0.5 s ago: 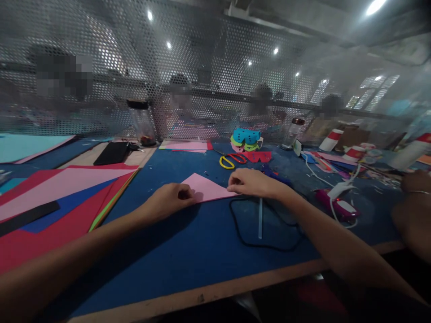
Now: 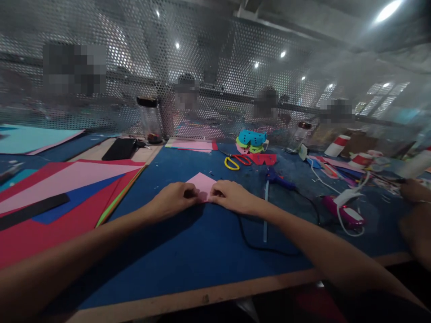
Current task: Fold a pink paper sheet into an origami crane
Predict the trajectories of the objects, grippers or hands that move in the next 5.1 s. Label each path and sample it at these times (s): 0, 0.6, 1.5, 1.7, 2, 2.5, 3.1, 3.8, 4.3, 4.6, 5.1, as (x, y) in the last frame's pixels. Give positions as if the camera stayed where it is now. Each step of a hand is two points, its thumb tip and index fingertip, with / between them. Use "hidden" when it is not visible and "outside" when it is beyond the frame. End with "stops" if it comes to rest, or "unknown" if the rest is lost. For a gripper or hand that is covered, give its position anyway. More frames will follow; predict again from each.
left hand: (202, 198)/(193, 203) (197, 198)/(197, 198) (198, 200)/(207, 205) (200, 200)/(211, 202) (200, 201)/(214, 202) (200, 201)/(216, 202) (199, 201)/(218, 201) (199, 200)/(217, 201) (200, 200)/(214, 202) (199, 200)/(208, 202) (199, 201)/(206, 205)
right hand: (209, 200)/(212, 200) (210, 199)/(214, 200) (216, 198)/(218, 199) (220, 198)/(222, 198) (221, 199)/(222, 198) (231, 199)/(228, 198) (238, 199)/(235, 197) (246, 196)/(243, 197) (217, 200)/(217, 197) stops

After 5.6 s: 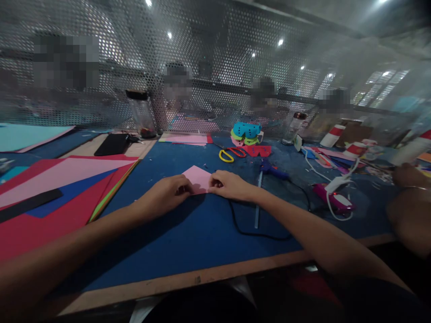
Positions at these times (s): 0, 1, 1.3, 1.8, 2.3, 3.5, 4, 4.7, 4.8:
left hand: (190, 192)/(192, 194) (178, 193)/(175, 195) (169, 194)/(167, 194) (157, 197)/(156, 197) (150, 199)/(147, 199) (191, 192)/(187, 193) (179, 195)/(182, 195) (166, 197)/(167, 197) (164, 198)/(165, 197)

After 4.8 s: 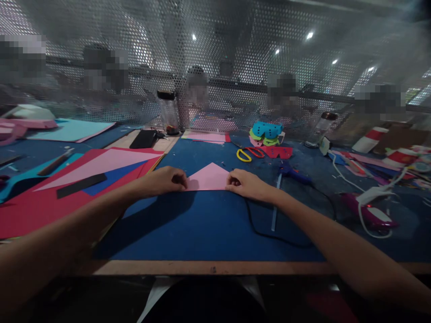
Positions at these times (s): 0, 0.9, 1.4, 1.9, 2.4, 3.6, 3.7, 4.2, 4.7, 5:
left hand: (184, 190)/(185, 189) (168, 189)/(169, 190) (197, 188)/(200, 188) (204, 187)/(204, 190) (202, 187)/(202, 190) (193, 186)/(190, 185) (192, 186)/(188, 186) (186, 186)/(183, 186) (182, 185)/(178, 186) (181, 185)/(177, 186)
right hand: (227, 187)/(229, 187) (227, 187)/(229, 187) (227, 188)/(229, 187) (225, 188)/(226, 185) (224, 189)/(224, 188) (228, 186)/(234, 186) (229, 186)/(234, 186) (232, 186)/(238, 186) (238, 186)/(243, 187) (240, 186)/(245, 188)

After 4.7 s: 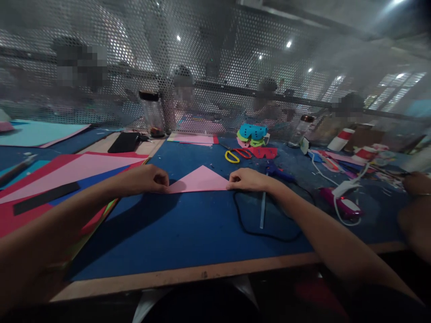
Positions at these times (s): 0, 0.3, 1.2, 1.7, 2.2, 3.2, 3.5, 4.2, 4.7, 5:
left hand: (169, 190)/(165, 191) (168, 190)/(164, 191) (168, 190)/(161, 191) (166, 190)/(163, 190) (168, 191)/(174, 193) (203, 186)/(192, 191) (198, 185)/(193, 188) (195, 187)/(196, 187) (196, 188)/(206, 192) (194, 190)/(206, 191)
right hand: (227, 188)/(232, 188) (229, 188)/(235, 189) (235, 188)/(239, 186) (240, 188)/(239, 187) (241, 187)/(237, 187) (208, 188)/(214, 188) (207, 188)/(214, 188) (208, 188)/(214, 188) stops

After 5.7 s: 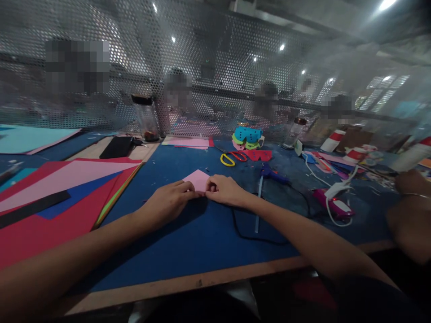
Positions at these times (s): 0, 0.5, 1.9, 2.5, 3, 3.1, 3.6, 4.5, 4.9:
left hand: (189, 196)/(201, 197) (187, 196)/(201, 198) (187, 196)/(200, 197) (185, 197)/(194, 199) (181, 196)/(189, 201) (181, 196)/(189, 201) (176, 196)/(184, 201) (154, 196)/(165, 201) (146, 198)/(154, 201)
right hand: (206, 194)/(208, 193) (209, 193)/(208, 193) (215, 193)/(215, 192) (225, 193)/(224, 192) (232, 192)/(230, 191) (233, 192)/(230, 191) (238, 191)/(237, 191) (241, 191)/(240, 191) (241, 191)/(241, 191)

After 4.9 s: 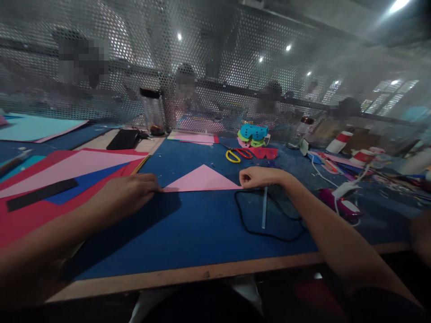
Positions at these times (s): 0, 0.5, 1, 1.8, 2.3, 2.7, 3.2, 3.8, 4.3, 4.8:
left hand: (152, 189)/(160, 193) (155, 188)/(162, 191) (180, 188)/(182, 188) (190, 188)/(188, 192) (189, 190)/(187, 193) (190, 188)/(186, 190) (185, 189)/(180, 189) (176, 189)/(174, 190) (172, 188)/(167, 190) (167, 188)/(162, 190)
right hand: (247, 187)/(246, 187) (240, 180)/(236, 177) (220, 190)/(220, 189) (215, 190)/(217, 188) (214, 190)/(216, 189) (215, 188)/(220, 189) (217, 187)/(224, 188) (220, 188)/(227, 188) (221, 188)/(227, 187) (224, 189)/(228, 187)

